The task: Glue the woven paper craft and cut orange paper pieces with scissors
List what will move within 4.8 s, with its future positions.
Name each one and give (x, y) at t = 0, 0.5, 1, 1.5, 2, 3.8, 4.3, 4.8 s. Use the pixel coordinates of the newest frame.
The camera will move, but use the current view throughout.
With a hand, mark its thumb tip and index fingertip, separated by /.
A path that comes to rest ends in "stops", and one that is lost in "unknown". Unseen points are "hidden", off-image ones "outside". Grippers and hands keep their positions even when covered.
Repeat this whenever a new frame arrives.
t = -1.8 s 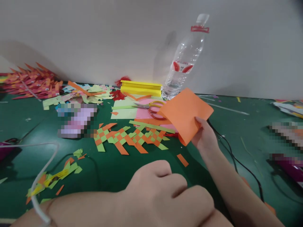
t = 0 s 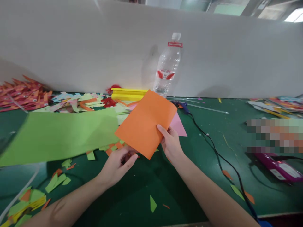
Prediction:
folded orange paper sheet: (147, 123) (167, 114) (170, 113) (172, 113) (173, 113) stops
stack of green paper sheets: (64, 136) (64, 136) (84, 133) (78, 128) (76, 122) hidden (97, 103) (98, 105)
left hand: (136, 155)/(136, 157) (123, 162)/(127, 168) (92, 153)/(93, 139) (80, 142)/(84, 138) (67, 129)/(70, 126) unknown
right hand: (159, 125)/(159, 122) (176, 117)/(175, 116) (177, 115)/(177, 115) (179, 116)/(178, 115) (179, 116)/(178, 115) (182, 116)/(179, 115) stops

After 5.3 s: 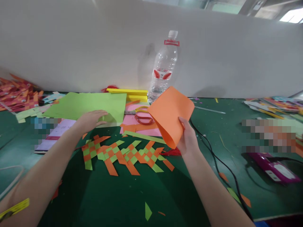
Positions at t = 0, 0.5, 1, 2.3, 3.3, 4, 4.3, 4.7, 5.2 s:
left hand: (107, 122)/(108, 116) (106, 121)/(107, 121) (105, 118)/(106, 118) (104, 116)/(109, 108) (77, 104)/(81, 96) unknown

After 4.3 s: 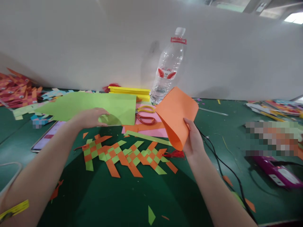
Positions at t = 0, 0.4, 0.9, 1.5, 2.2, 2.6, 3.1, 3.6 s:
left hand: (109, 123)/(109, 115) (120, 124)/(122, 120) (116, 122)/(119, 117) (119, 123)/(119, 115) (112, 122)/(119, 116) (109, 113)/(110, 112) (111, 123)/(110, 121) (110, 123)/(111, 120)

